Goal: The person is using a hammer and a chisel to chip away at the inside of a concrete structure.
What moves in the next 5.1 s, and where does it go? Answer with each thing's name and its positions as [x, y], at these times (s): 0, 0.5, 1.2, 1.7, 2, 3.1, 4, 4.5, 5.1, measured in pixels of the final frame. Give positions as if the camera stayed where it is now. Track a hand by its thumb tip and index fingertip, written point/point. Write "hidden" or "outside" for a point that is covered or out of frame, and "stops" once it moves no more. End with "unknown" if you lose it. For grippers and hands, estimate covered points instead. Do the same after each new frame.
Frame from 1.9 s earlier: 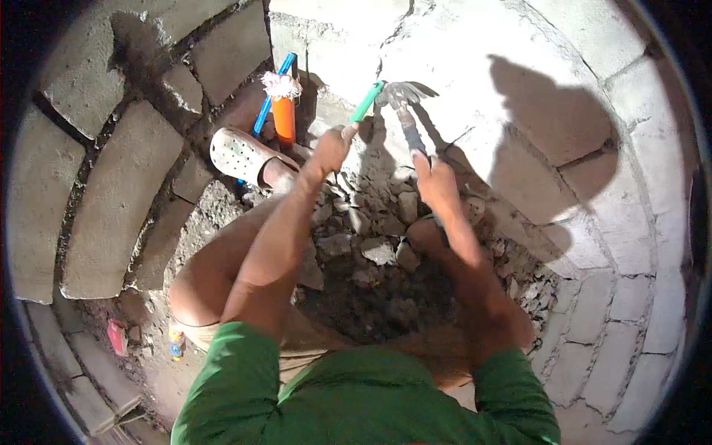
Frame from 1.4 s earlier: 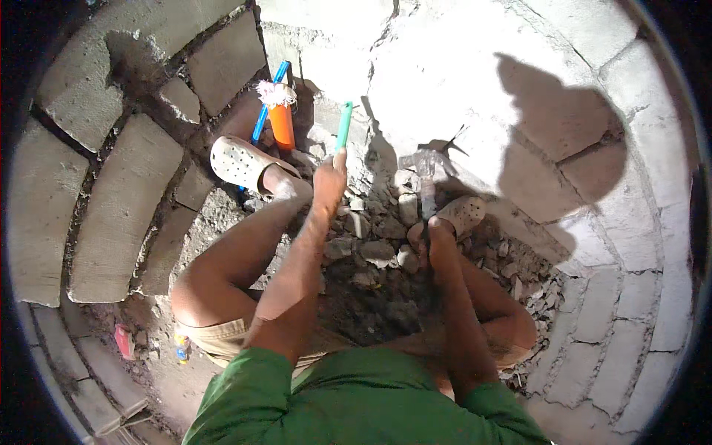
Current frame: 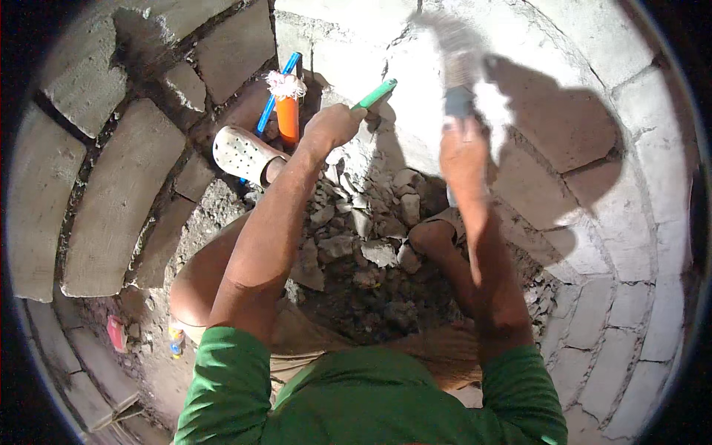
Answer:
claw hammer with black grip: [457, 78] [432, 195] [439, 220] [435, 211] [412, 208] [400, 195] [452, 144] [473, 142] [474, 148]
green-handled chisel: [370, 98] [385, 115] [374, 137] [374, 132] [371, 135] [377, 131] [358, 129] [386, 128] [386, 122]
left hand: [363, 109]/[342, 123] [391, 130]/[381, 146] [370, 160]/[375, 173] [369, 152]/[369, 174] [369, 155]/[368, 165] [372, 163]/[365, 157] [360, 149]/[362, 170] [384, 146]/[370, 162] [384, 141]/[375, 156]
right hand: [441, 116]/[450, 121] [432, 229]/[423, 239] [444, 251]/[431, 268] [434, 250]/[440, 245] [422, 233]/[437, 226] [418, 221]/[438, 212] [450, 188]/[456, 186] [470, 192]/[468, 195] [444, 191]/[446, 185]

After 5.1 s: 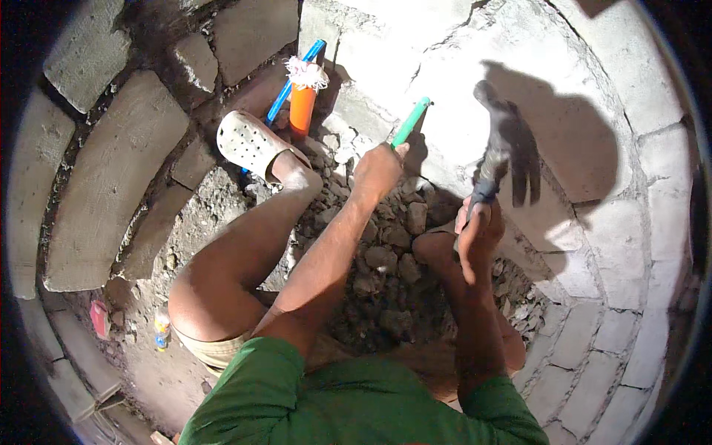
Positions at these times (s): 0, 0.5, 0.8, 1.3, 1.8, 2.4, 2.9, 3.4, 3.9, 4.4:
claw hammer with black grip: [493, 167] [441, 182] [443, 237] [433, 229] [484, 108] [501, 153] [547, 150] [496, 140] [462, 132] [429, 237]
green-handled chisel: [407, 127] [407, 125] [360, 114] [386, 123] [388, 121] [395, 124] [393, 125] [395, 123] [392, 127] [351, 141]
left hand: [404, 147]/[390, 161] [398, 149]/[391, 163] [357, 136]/[353, 146] [379, 140]/[363, 154] [384, 136]/[370, 149] [389, 141]/[374, 153] [390, 143]/[373, 156] [392, 143]/[376, 158] [386, 148]/[373, 155] [352, 162]/[352, 181]
right hand: [458, 206]/[460, 200] [440, 219]/[430, 225] [437, 262]/[425, 276] [430, 258]/[425, 268] [492, 175]/[493, 172] [475, 170]/[485, 170] [515, 156]/[511, 152] [482, 157]/[490, 154] [458, 174]/[460, 181] [431, 258]/[420, 276]

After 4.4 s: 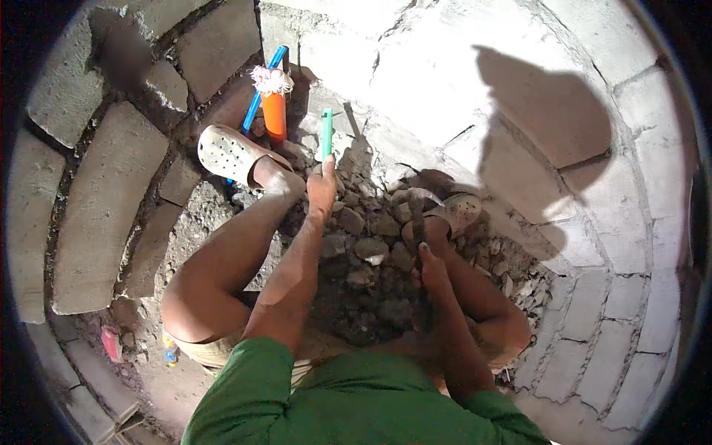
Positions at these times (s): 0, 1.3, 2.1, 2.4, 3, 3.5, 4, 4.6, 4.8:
claw hammer with black grip: [417, 222] [442, 65] [413, 247] [420, 223] [465, 109] [433, 147] [455, 159] [404, 179] [426, 187]
green-handled chisel: [327, 139] [357, 102] [342, 76] [351, 100] [354, 101] [343, 129] [366, 117] [339, 130] [357, 132]
left hand: [331, 158]/[334, 178] [353, 119]/[336, 130] [335, 102]/[336, 127] [348, 118]/[333, 138] [348, 120]/[326, 131] [333, 150]/[317, 154] [356, 140]/[339, 146] [332, 153]/[323, 158] [354, 153]/[342, 151]
right hand: [422, 244]/[414, 263] [446, 122]/[446, 121] [412, 264]/[410, 274] [421, 245]/[412, 264] [453, 160]/[452, 165] [438, 185]/[434, 195] [451, 200]/[445, 209] [405, 213]/[407, 212] [417, 228]/[428, 223]

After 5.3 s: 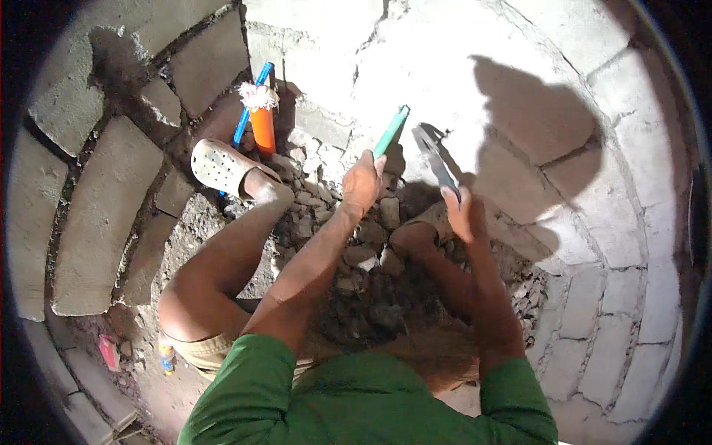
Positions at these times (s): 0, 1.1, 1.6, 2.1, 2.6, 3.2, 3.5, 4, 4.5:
claw hammer with black grip: [438, 165] [372, 269] [372, 269] [376, 264] [386, 241] [423, 160] [435, 146] [440, 101] [383, 199]
green-handled chisel: [388, 135] [338, 158] [320, 137] [345, 139] [355, 128] [350, 125] [353, 122] [354, 119] [343, 119]
left hand: [384, 158]/[371, 164] [347, 181]/[339, 188] [322, 160]/[319, 161] [344, 162]/[331, 152] [347, 148]/[341, 143] [348, 142]/[336, 149] [353, 139]/[342, 151] [356, 135]/[347, 147] [339, 137]/[329, 144]
right hand: [446, 191]/[454, 197] [401, 194]/[401, 185] [394, 244]/[395, 236] [370, 283]/[386, 276] [382, 262]/[385, 261] [415, 197]/[409, 196] [422, 172]/[414, 177] [402, 146]/[406, 150] [383, 228]/[387, 230]

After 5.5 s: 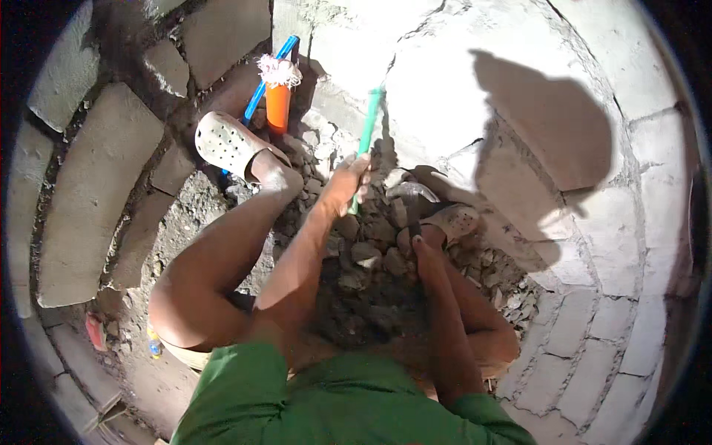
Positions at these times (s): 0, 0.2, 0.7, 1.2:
claw hammer with black grip: [413, 215] [406, 232] [457, 122] [400, 87]
green-handled chisel: [367, 130] [350, 142] [372, 113] [378, 114]
left hand: [363, 155]/[364, 170] [350, 162]/[357, 186] [365, 139]/[363, 159] [372, 139]/[368, 152]
right hand: [415, 237]/[405, 255] [406, 256]/[402, 267] [459, 179]/[465, 169] [432, 117]/[449, 121]

